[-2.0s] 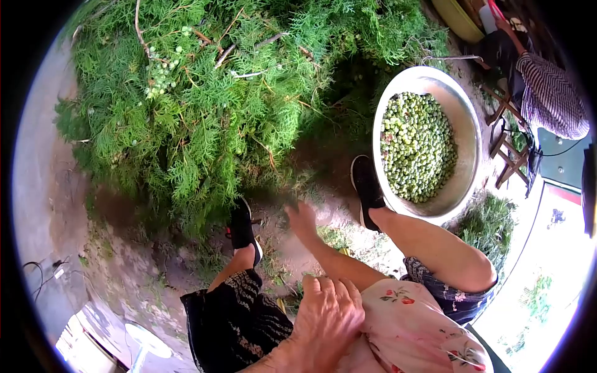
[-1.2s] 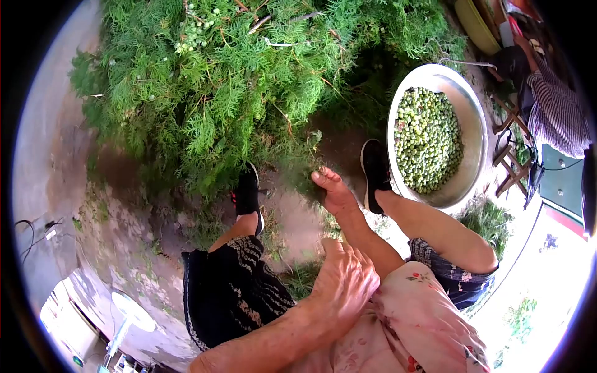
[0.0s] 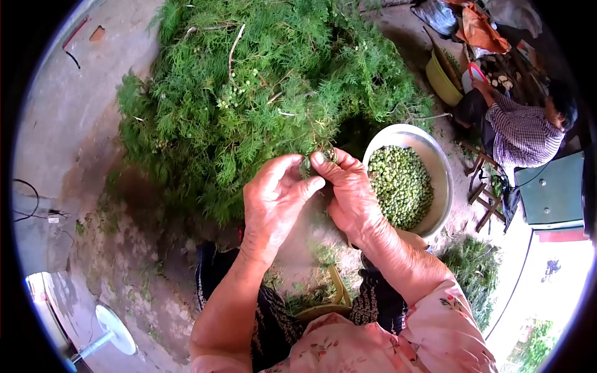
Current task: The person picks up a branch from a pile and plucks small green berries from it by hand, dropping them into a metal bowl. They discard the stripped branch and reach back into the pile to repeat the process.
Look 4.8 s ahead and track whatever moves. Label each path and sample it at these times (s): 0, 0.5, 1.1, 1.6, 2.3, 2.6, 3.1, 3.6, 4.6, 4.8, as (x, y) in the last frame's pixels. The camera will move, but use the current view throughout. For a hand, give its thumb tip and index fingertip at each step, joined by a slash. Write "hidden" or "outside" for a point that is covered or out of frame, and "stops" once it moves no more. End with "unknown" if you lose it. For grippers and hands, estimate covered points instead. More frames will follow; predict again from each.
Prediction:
small dark green cypress sprig: (314, 154) (315, 175) (324, 240) (315, 251) stops
left hand: (317, 181)/(303, 160) (312, 170)/(311, 165) (287, 159)/(289, 154) (356, 206)/(363, 195) (313, 231)/(309, 225) (320, 237)/(315, 230) (235, 303)/(228, 301) (313, 269)/(305, 264) (261, 176)/(263, 159) (253, 172)/(255, 155)
right hand: (317, 156)/(316, 155) (329, 152)/(323, 154) (331, 233)/(324, 213) (374, 176)/(353, 183) (427, 242)/(429, 230) (427, 254)/(431, 240) (369, 250)/(371, 237) (337, 237)/(334, 227) (252, 124)/(250, 99) (245, 111)/(248, 93)

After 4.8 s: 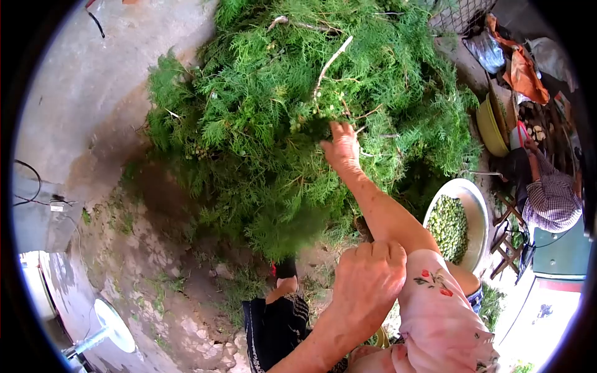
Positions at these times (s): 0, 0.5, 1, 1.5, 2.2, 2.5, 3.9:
leafy cypress branch with green berries: (311, 118) (313, 124) (347, 123) (427, 129) (390, 139) (393, 138) (434, 142)
left hand: (387, 269)/(391, 249) (390, 251)/(385, 249) (405, 259)/(398, 256) (417, 233)/(416, 219) (418, 215)/(411, 207) (408, 219)/(410, 219) (422, 224)/(420, 225)
right hand: (327, 144)/(333, 122) (352, 106)/(354, 104) (422, 162)/(422, 165) (464, 219)/(457, 243) (410, 258)/(416, 240) (422, 261)/(425, 245) (452, 224)/(447, 211)

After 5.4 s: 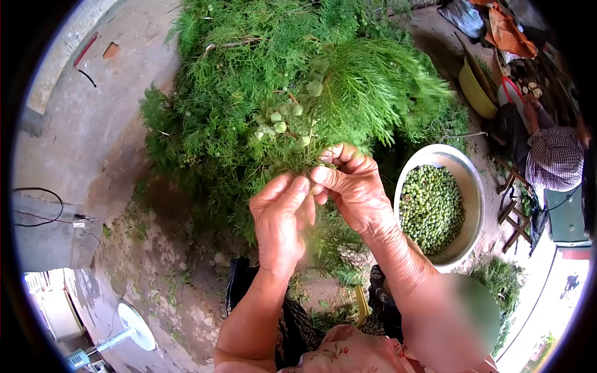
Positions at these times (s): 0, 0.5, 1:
leafy cypress branch with green berries: (326, 104) (325, 97) (339, 109)
left hand: (303, 176)/(312, 180) (288, 175)/(298, 179) (303, 178)/(311, 182)
right hand: (319, 170)/(322, 158) (329, 159)/(329, 153) (319, 166)/(319, 156)

